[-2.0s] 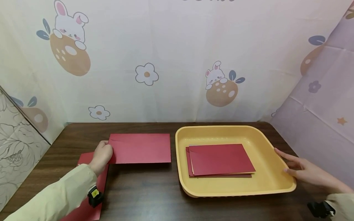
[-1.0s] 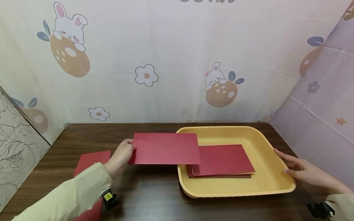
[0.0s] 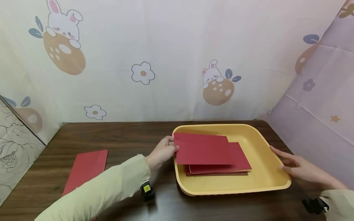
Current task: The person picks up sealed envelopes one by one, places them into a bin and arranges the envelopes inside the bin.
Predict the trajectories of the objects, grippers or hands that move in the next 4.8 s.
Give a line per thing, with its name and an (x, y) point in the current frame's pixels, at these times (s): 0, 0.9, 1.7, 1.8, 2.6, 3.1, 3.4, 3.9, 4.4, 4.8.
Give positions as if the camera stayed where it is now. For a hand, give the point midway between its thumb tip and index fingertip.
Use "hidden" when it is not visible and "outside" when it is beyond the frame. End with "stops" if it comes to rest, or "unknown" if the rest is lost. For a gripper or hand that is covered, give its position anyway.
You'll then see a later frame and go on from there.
red envelope: (203, 149) (217, 154) (217, 157) stops
red envelope: (84, 180) (84, 180) (84, 180) (84, 180) (84, 180) (84, 180) (84, 180) (84, 184) (94, 183) (113, 177)
left hand: (183, 145) (197, 148) (192, 147) (191, 147) (168, 147) (131, 159) (118, 165) (101, 170) (105, 171) (115, 168)

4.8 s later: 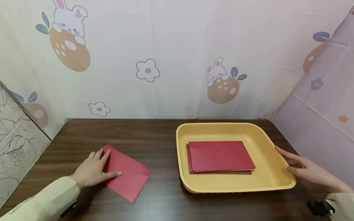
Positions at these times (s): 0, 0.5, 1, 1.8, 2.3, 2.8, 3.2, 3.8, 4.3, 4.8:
red envelope: (118, 171) (129, 167) (131, 166) (131, 166) (130, 166) (133, 164) (135, 158) (137, 150) (161, 150) (190, 152)
left hand: (119, 163) (125, 165) (124, 161) (113, 162) (116, 162) (115, 163) (111, 152) (111, 143) (136, 144) (166, 144)

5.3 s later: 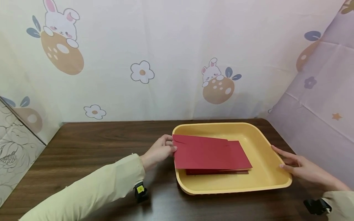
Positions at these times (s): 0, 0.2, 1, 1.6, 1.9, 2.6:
red envelope: (203, 153) (211, 152) (216, 153) stops
left hand: (181, 145) (189, 143) (192, 145) (191, 144) (191, 145) (170, 140)

